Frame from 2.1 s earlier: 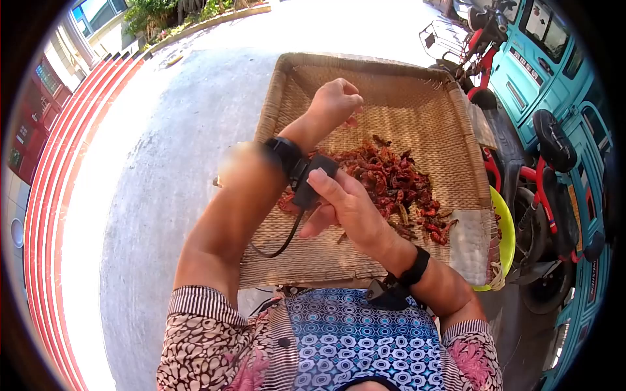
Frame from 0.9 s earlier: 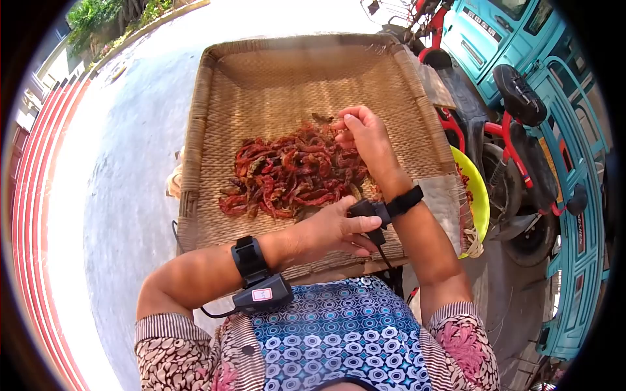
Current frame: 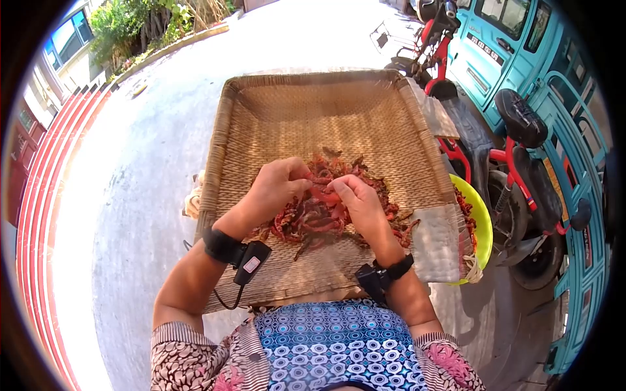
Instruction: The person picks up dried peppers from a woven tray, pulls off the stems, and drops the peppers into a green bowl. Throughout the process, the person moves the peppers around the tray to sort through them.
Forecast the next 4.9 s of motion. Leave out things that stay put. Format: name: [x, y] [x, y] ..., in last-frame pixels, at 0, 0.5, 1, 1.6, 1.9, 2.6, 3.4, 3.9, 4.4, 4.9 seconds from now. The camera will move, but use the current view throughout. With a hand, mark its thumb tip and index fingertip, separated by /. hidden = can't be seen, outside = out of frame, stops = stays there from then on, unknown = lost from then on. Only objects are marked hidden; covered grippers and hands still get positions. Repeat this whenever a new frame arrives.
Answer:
dried red pepper: [321, 181] [354, 190] [486, 207] hidden hidden hidden hidden hidden hidden hidden
dark red dried pepper: hidden hidden hidden [345, 204] [460, 187] hidden hidden hidden hidden hidden
dried red pepper: hidden hidden hidden hidden hidden hidden [357, 194] [424, 183] hidden hidden
left hand: [308, 185]/[307, 184] [326, 183]/[320, 178] [313, 206]/[308, 200] [333, 200]/[329, 200] [311, 195]/[311, 186] [341, 216]/[338, 217] [344, 197]/[348, 192] [340, 193]/[340, 179] [368, 188]/[363, 167] [327, 212]/[336, 198]
right hand: [338, 180]/[330, 189] [374, 191]/[371, 193] [474, 200]/[467, 193] [356, 201]/[355, 209] [465, 193]/[456, 191] [357, 202]/[355, 205] [376, 196]/[375, 193] [436, 195]/[429, 195] [408, 218]/[420, 209] [361, 214]/[370, 193]

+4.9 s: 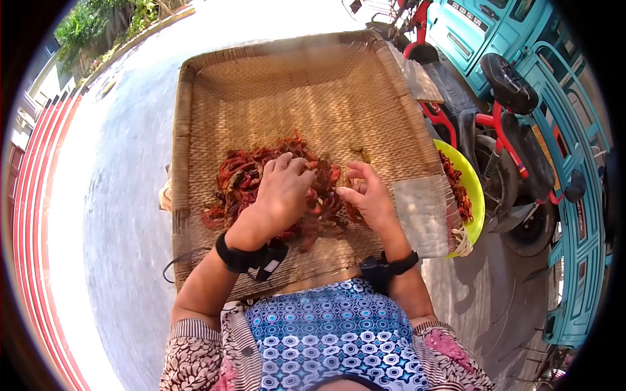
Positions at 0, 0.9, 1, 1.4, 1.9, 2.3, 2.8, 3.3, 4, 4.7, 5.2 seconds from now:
thin orange dried pepper: hidden [344, 168] [373, 158] hidden hidden hidden hidden hidden hidden hidden hidden
curled brown dried pepper: hidden hidden hidden hidden [329, 186] [369, 165] [473, 209] [473, 209] [473, 209] hidden hidden
left hand: [301, 192]/[310, 175] [319, 183]/[314, 175] [316, 185]/[311, 174] [327, 184]/[320, 174] [314, 189]/[322, 190] [306, 183]/[311, 173] [313, 179]/[315, 174] [317, 186]/[316, 181] [316, 187]/[313, 181] [317, 199]/[317, 192] [321, 189]/[323, 193]
right hand: [339, 190]/[348, 166] [356, 177]/[349, 186] [385, 168]/[375, 174] [426, 166]/[417, 162] [343, 179]/[334, 177] [388, 170]/[384, 171] [420, 169]/[412, 164] [340, 195]/[339, 200] [395, 173]/[390, 166] [433, 169]/[424, 170] [339, 194]/[337, 184]

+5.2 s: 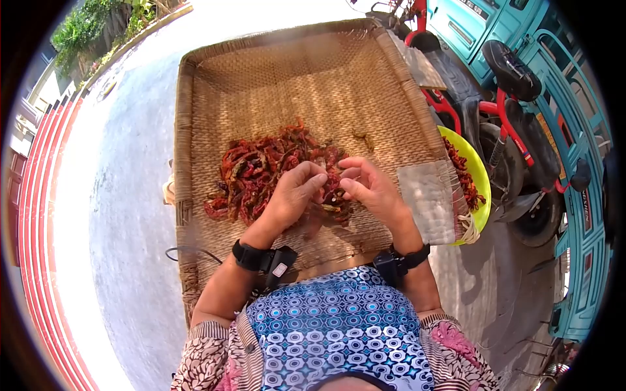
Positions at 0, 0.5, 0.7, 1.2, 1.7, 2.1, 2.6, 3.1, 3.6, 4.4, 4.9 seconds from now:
dark red dried pepper: [333, 176] [405, 152] [477, 170] hidden hidden hidden hidden hidden hidden hidden hidden
brown dried pepper: hidden hidden hidden [330, 184] [373, 159] hidden hidden hidden hidden hidden hidden
thin tan dried pepper: hidden hidden hidden hidden hidden [367, 197] [403, 146] hidden hidden hidden hidden
orange-red dried pepper: hidden hidden hidden hidden hidden hidden hidden [332, 187] [461, 153] hidden hidden
left hand: [324, 175]/[326, 179] [317, 186]/[314, 180] [315, 205]/[313, 195] [324, 191]/[318, 186] [301, 160]/[302, 166] [304, 160]/[303, 165] [322, 193]/[314, 187] [323, 186]/[322, 187] [303, 195]/[308, 184] [303, 190]/[295, 181] [310, 183]/[302, 180]
right hand: [342, 179]/[340, 169] [415, 154]/[409, 153] [476, 170]/[466, 162] [340, 182]/[336, 176] [384, 163]/[378, 163] [379, 168]/[363, 178] [414, 154]/[397, 165] [346, 183]/[342, 186] [465, 160]/[453, 154] [422, 155]/[416, 155] [364, 170]/[360, 167]

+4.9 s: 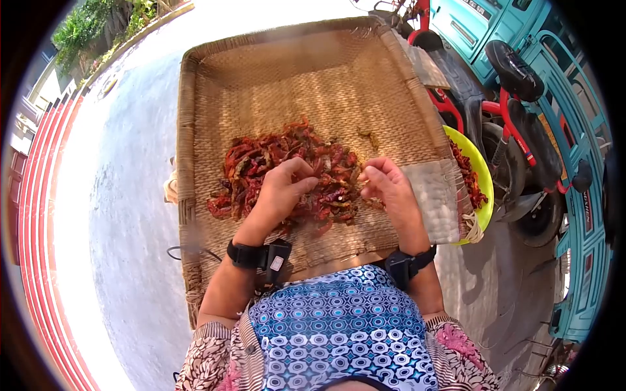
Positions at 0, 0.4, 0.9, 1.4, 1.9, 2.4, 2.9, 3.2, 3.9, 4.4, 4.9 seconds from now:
dried red pepper: hidden [327, 179] [325, 181] [447, 150] hidden hidden hidden hidden hidden hidden hidden
brown dried pepper: hidden hidden hidden hidden [335, 181] [335, 180] [446, 143] hidden hidden hidden hidden
brown dried pepper: hidden hidden hidden hidden hidden hidden hidden hidden hidden [344, 192] [427, 151]
left hand: [315, 181]/[308, 178] [316, 169]/[312, 173] [316, 170]/[314, 175] [317, 192]/[321, 181] [319, 192]/[320, 181] [329, 182]/[330, 179] [324, 196]/[323, 188] [323, 202]/[324, 196] [333, 201]/[337, 189] [337, 192]/[338, 191] [342, 217]/[339, 207]
right hand: [371, 168]/[366, 165] [331, 187]/[331, 184] [334, 183]/[336, 183] [451, 156]/[441, 153] [346, 187]/[347, 176] [342, 185]/[339, 183] [448, 154]/[440, 149] [392, 171]/[387, 169] [428, 159]/[422, 158] [360, 194]/[358, 183] [434, 158]/[426, 157]

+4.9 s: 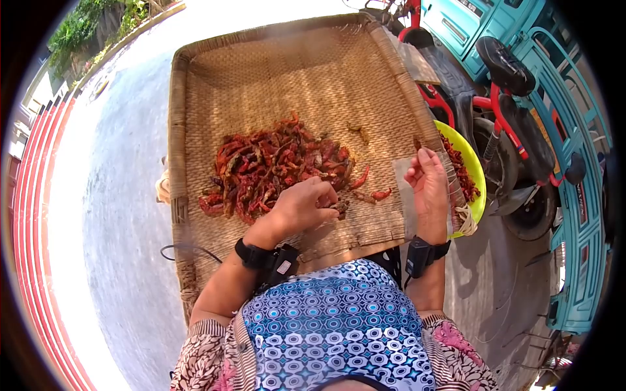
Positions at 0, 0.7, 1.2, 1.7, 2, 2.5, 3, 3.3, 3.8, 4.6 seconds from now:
dark red dried pepper: hidden [339, 191] [474, 169] hidden hidden hidden hidden hidden hidden hidden
brown dried pepper: hidden hidden hidden [337, 188] [436, 149] hidden hidden hidden hidden hidden
small dried red pepper: hidden hidden hidden hidden hidden [331, 193] [368, 166] [466, 169] hidden hidden
left hand: [334, 211]/[331, 201] [330, 198]/[329, 189] [327, 199]/[324, 193] [330, 187]/[327, 193] [312, 203]/[307, 194] [328, 196]/[326, 194] [327, 207]/[320, 204] [313, 220]/[312, 213] [328, 191]/[327, 191] [338, 197]/[340, 196]
right hand: [424, 151]/[417, 150] [350, 188]/[348, 189] [459, 161]/[447, 157] [349, 186]/[347, 183] [445, 158]/[437, 154] [339, 199]/[335, 192] [374, 173]/[371, 173] [454, 161]/[444, 155] [338, 203]/[336, 208] [353, 197]/[351, 198]

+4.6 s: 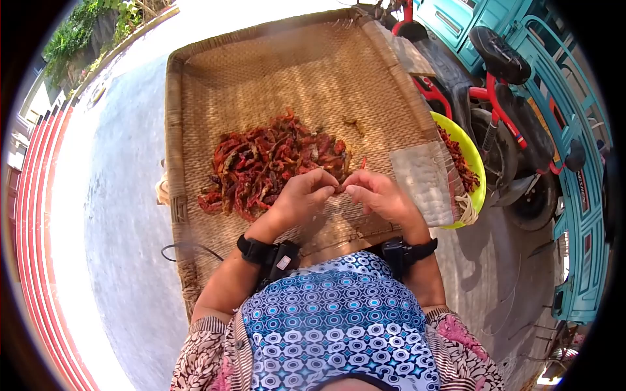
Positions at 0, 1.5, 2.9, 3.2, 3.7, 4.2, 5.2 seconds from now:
left hand: [334, 189]/[336, 189] [329, 192]/[331, 185] [318, 171]/[316, 164] [321, 184]/[327, 170] [325, 176]/[329, 165] [333, 172]/[332, 169] [318, 166]/[317, 168]
right hand: [349, 188]/[348, 190] [426, 148]/[417, 146] [390, 151]/[377, 150] [463, 149]/[446, 135] [380, 160]/[369, 161] [343, 185]/[340, 178] [439, 144]/[423, 145]

